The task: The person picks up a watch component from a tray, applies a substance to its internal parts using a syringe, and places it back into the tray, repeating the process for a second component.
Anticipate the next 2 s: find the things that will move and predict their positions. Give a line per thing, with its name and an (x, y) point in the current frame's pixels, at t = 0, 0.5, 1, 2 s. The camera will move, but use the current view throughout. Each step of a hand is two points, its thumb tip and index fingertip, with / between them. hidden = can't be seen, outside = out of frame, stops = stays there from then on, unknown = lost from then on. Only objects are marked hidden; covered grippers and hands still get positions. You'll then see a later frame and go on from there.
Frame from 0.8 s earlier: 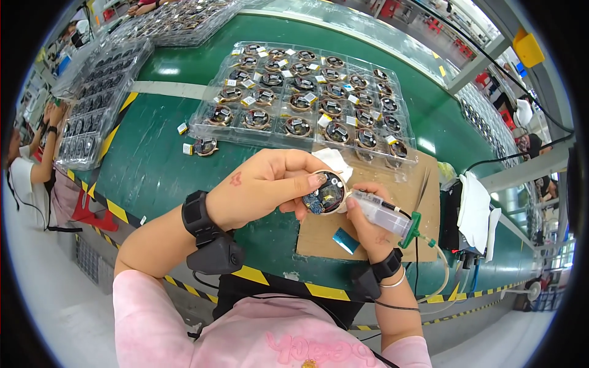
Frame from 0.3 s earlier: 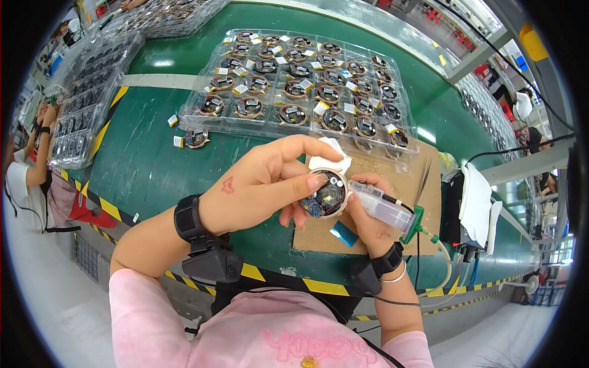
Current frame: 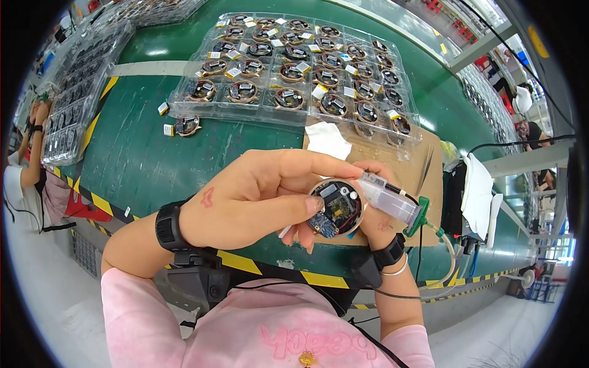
round gold-rimmed watch component: (334, 208) (336, 223) (334, 230) (328, 213)
thin white stick tool: (285, 231) (279, 241) (277, 245) (295, 231)
left hand: (318, 198)/(352, 170) (312, 212)/(351, 185) (314, 217)/(350, 190) (324, 207)/(326, 208)

